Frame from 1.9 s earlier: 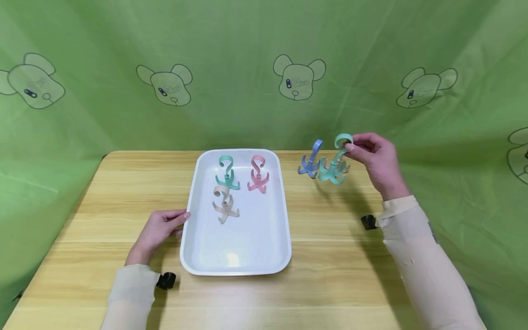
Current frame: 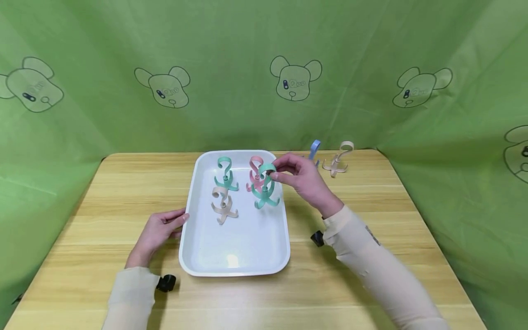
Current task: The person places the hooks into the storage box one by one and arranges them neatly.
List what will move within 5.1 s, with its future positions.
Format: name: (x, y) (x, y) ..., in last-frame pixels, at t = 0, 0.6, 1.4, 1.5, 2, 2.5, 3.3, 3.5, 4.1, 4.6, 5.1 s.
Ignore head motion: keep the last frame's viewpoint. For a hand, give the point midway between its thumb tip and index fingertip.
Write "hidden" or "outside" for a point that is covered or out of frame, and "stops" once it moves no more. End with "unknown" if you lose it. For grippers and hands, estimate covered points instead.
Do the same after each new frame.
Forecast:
green plastic hook: (266, 189) (260, 202) (258, 207) stops
right hand: (284, 172) (277, 185) (275, 192) (274, 192) (274, 192) (283, 189) (314, 160) (320, 156) (335, 144) (332, 143) (329, 144)

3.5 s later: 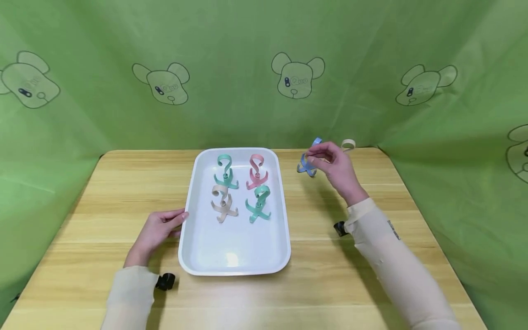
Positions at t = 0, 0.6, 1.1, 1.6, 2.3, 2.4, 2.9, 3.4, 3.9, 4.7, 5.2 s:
blue plastic hook: (308, 162) (308, 162) (312, 160) (312, 159) (311, 160) (311, 159) (313, 160) (317, 162) (318, 158) (316, 173) (310, 182)
right hand: (322, 154) (336, 143) (334, 141) (331, 142) (330, 144) (330, 144) (331, 144) (334, 143) (337, 140) (332, 153) (325, 162)

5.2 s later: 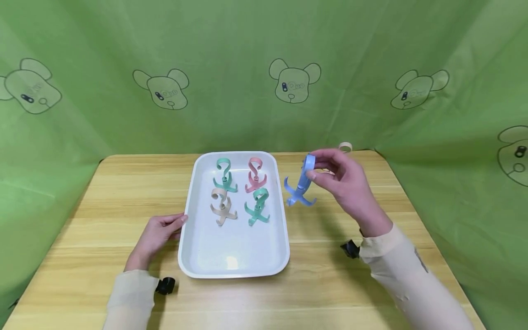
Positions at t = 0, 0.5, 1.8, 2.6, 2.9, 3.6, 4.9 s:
blue plastic hook: (302, 185) (278, 203) (225, 235) (223, 250) stops
right hand: (321, 166) (296, 186) (237, 224) (234, 239) (231, 238) (233, 238) (274, 220)

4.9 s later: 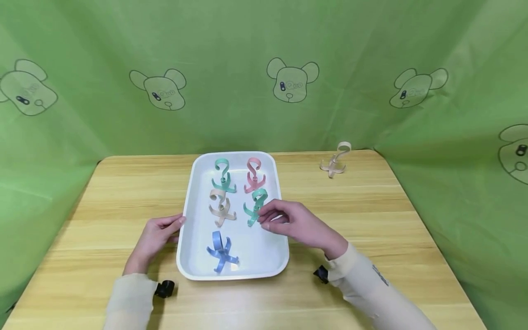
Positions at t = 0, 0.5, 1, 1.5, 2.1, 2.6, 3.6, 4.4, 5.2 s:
right hand: (273, 221) (304, 194) (338, 165) (363, 146) (360, 143) (360, 149) (359, 151) (367, 150) (369, 147)

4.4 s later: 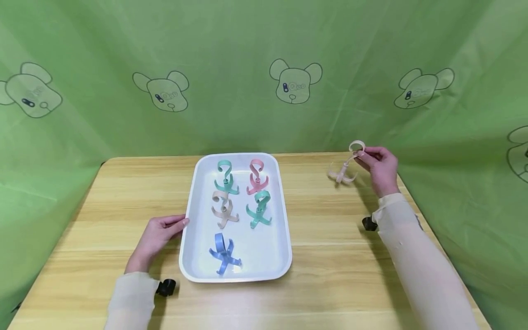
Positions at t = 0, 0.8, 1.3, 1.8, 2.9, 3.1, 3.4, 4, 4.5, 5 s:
beige plastic hook: (346, 166) (347, 163) (337, 165) (323, 180) (291, 211) (283, 218) (274, 228) (262, 241) (260, 244) (260, 248)
right hand: (371, 151) (374, 148) (363, 149) (347, 163) (318, 191) (308, 198) (297, 207) (284, 224) (279, 230) (279, 235)

